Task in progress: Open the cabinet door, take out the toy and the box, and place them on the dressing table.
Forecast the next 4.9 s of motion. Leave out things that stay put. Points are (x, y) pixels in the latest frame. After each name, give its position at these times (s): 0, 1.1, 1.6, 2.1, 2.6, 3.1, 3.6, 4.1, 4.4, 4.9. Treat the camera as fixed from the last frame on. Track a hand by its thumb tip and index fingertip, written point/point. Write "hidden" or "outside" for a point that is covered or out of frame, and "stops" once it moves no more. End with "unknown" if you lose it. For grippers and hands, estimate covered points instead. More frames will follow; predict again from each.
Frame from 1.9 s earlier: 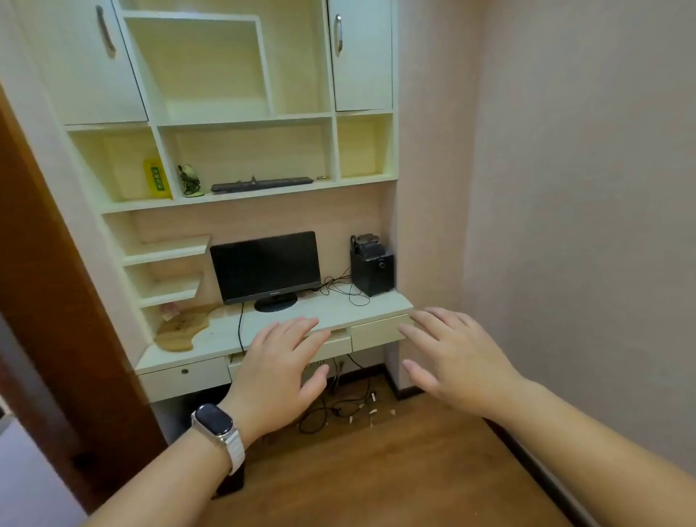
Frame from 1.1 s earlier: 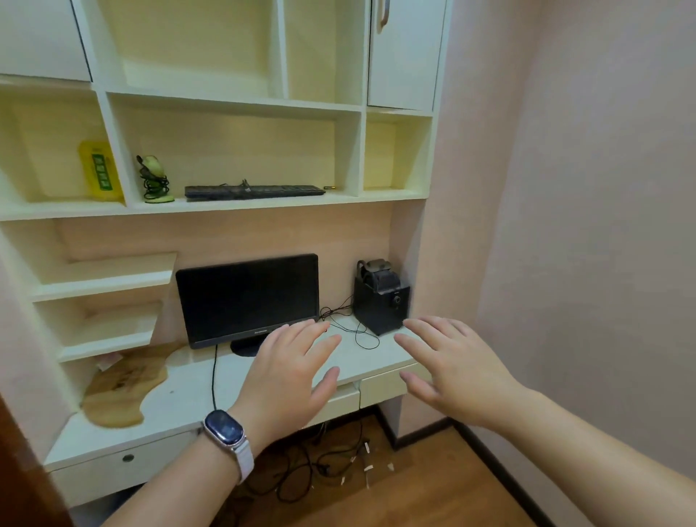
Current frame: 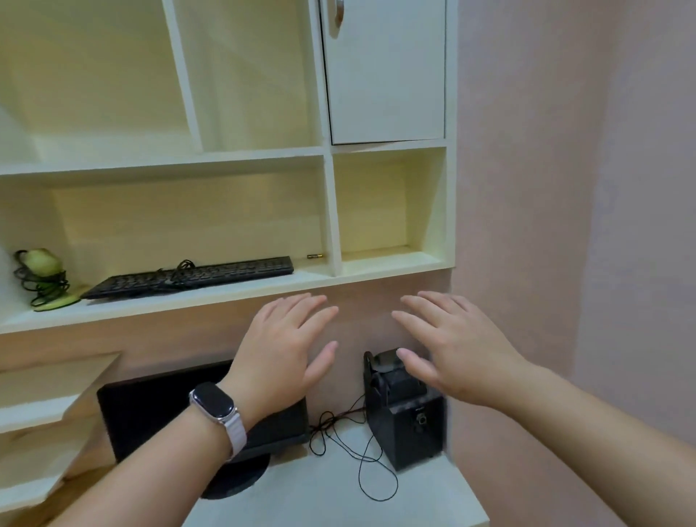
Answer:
white cabinet door with metal handle: (385, 67) (385, 67) (378, 42) (390, 19) outside outside (508, 11) stops
light blue box: hidden hidden hidden hidden (361, 134) (361, 134) (361, 134) (368, 129) (364, 132) (369, 121)
left hand: (331, 344)/(331, 312) (330, 174)/(327, 152) (332, 182)/(328, 152) (341, 184)/(338, 152) (348, 183)/(346, 154) (351, 179)/(347, 153) (358, 160)/(351, 144) (372, 129)/(366, 124) (364, 136)/(361, 130) (368, 120)/(360, 120)
right hand: (404, 350)/(404, 317) (337, 147)/(330, 120) (342, 144)/(338, 122) (355, 138)/(350, 120) (443, 113)/(448, 101) (535, 110)/(539, 97) (447, 131)/(455, 119) (380, 122)/(382, 93) (370, 134)/(373, 110) (371, 123)/(377, 99)

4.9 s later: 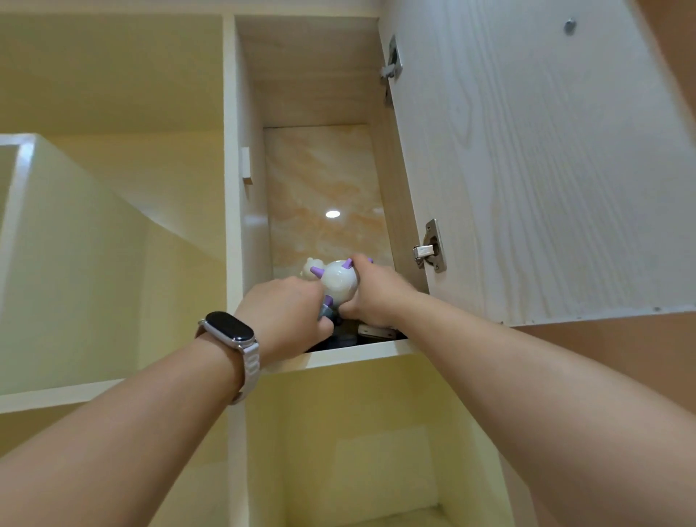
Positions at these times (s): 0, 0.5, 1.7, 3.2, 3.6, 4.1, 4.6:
white and purple toy bubble gun: (339, 283) (357, 242) (368, 379) hidden hidden hidden hidden
light blue box: (326, 310) (305, 272) (276, 437) hidden hidden hidden hidden
left hand: (325, 308)/(310, 308) (303, 276)/(283, 277) (308, 487)/(278, 443) unknown
right hand: (339, 308)/(346, 274) (340, 269)/(368, 237) (344, 436)/(427, 337) unknown

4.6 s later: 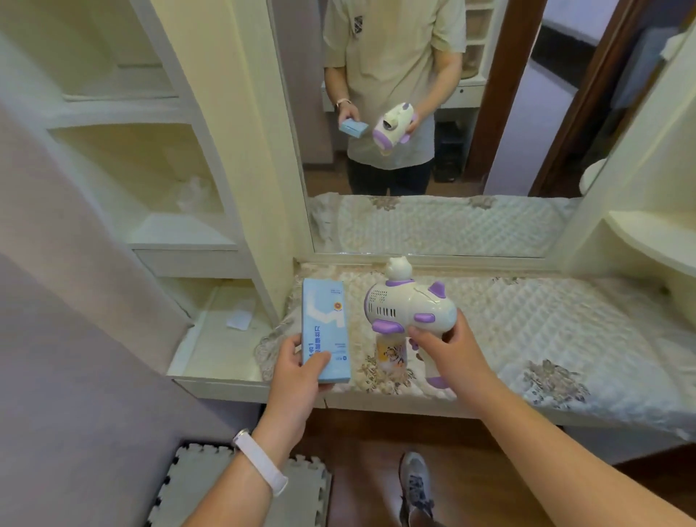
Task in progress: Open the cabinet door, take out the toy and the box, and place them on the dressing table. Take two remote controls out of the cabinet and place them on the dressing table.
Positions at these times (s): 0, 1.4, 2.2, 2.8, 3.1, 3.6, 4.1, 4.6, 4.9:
white and purple toy bubble gun: (409, 311) (365, 279) (365, 285) (355, 279) (355, 279) (355, 279) hidden hidden hidden
light blue box: (325, 329) (321, 285) (326, 286) (325, 289) (325, 289) (325, 289) hidden hidden hidden
left hand: (325, 351)/(316, 335) (321, 293)/(318, 290) (322, 303)/(314, 291) (351, 309)/(335, 294) (344, 351)/(323, 338) outside unknown
right hand: (408, 328)/(425, 304) (366, 268)/(366, 267) (382, 282)/(383, 278) (393, 288)/(383, 274) (371, 322)/(356, 311) outside unknown

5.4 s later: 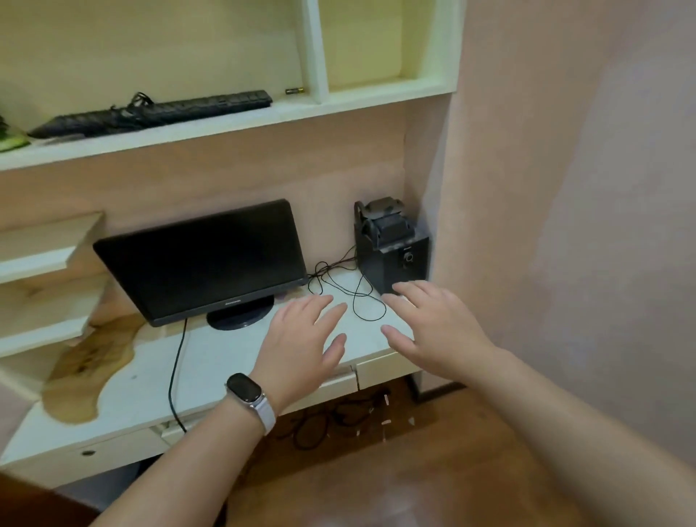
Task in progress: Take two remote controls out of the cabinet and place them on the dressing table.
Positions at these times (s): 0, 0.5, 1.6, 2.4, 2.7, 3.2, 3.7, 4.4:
white remote with black label: hidden hidden hidden hidden outside outside outside (386, 90)
white remote with white label: hidden hidden outside outside outside outside outside (458, 83)
left hand: (343, 334)/(341, 307) (347, 229)/(347, 207) outside outside outside outside outside (389, 109)/(381, 85)
right hand: (388, 327)/(390, 302) (384, 219)/(390, 202) outside outside outside outside outside (439, 102)/(454, 79)

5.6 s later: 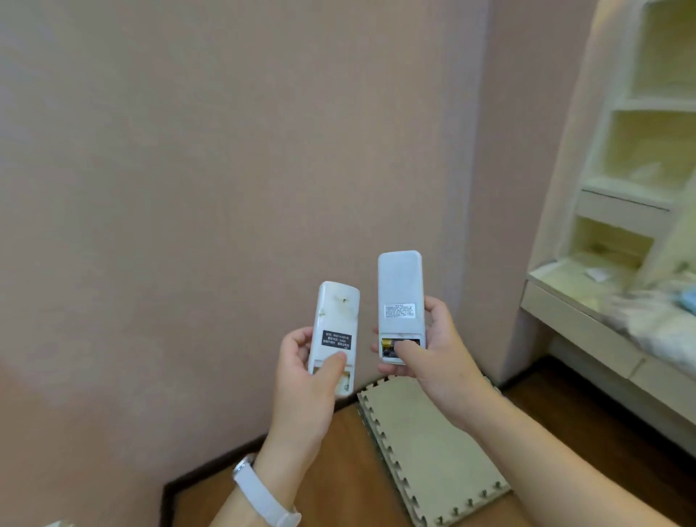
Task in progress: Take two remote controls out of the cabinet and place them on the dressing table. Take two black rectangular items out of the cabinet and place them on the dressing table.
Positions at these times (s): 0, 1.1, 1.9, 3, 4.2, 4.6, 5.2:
white remote with black label: (335, 335) outside outside outside outside stops
white remote with white label: (401, 306) outside outside outside outside stops
left hand: (339, 353)/(324, 332) outside outside outside outside outside outside
right hand: (395, 345)/(399, 303) outside outside outside outside outside outside

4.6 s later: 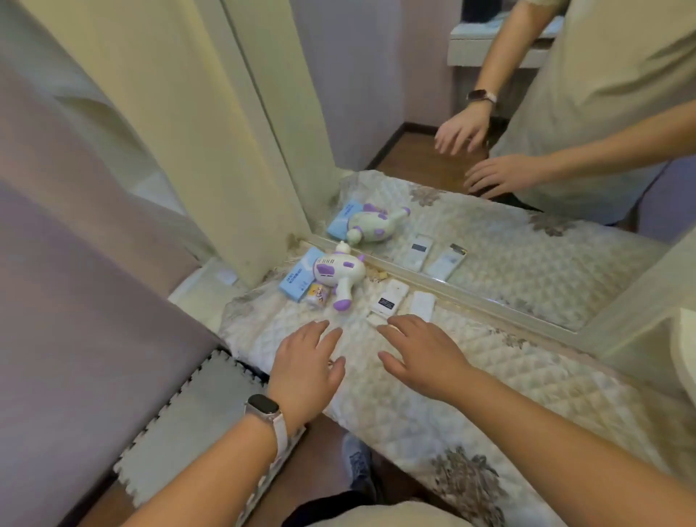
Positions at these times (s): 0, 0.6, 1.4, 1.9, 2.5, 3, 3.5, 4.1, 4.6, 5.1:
left hand: (340, 360)/(335, 337) outside/(130, 514) unknown
right hand: (382, 356)/(384, 336) (195, 503)/(193, 460) unknown

